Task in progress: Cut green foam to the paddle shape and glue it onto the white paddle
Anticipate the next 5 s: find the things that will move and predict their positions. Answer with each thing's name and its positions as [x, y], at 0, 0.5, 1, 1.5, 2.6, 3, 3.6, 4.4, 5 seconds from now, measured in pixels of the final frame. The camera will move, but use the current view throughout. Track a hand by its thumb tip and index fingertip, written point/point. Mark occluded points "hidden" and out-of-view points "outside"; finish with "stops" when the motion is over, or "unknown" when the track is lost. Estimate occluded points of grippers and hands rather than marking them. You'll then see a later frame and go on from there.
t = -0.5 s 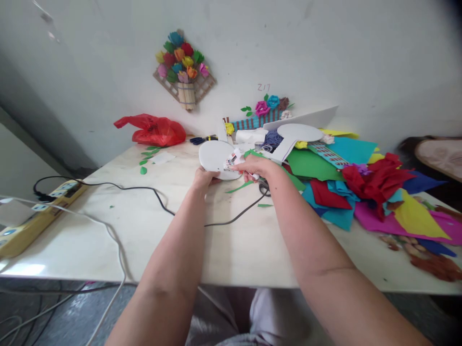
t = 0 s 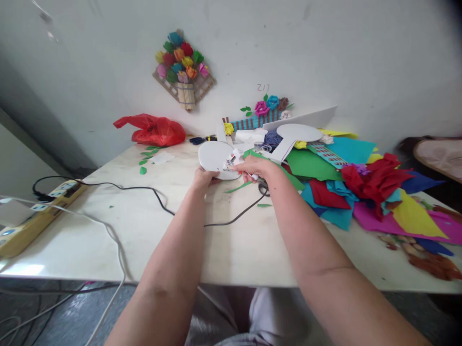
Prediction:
white paddle with green foam face: [217, 157] [217, 158] [216, 157] [216, 158] [219, 144] [214, 132] [200, 150] [212, 149] [213, 146]
white corded hot glue gun: [236, 159] [236, 159] [235, 159] [236, 159] [253, 152] [246, 157] [239, 154] [257, 155] [256, 156]
left hand: [220, 174]/[214, 165] [219, 174]/[214, 165] [219, 174]/[214, 166] [219, 174]/[214, 166] [217, 167]/[211, 160] [218, 165]/[204, 154] [216, 159]/[216, 154] [210, 161]/[209, 155] [217, 165]/[214, 161]
right hand: [226, 171]/[238, 174] [226, 171]/[238, 174] [225, 171]/[237, 174] [225, 172]/[237, 173] [249, 151]/[248, 153] [247, 144]/[242, 148] [225, 157]/[226, 158] [238, 158]/[245, 157] [239, 159]/[246, 159]

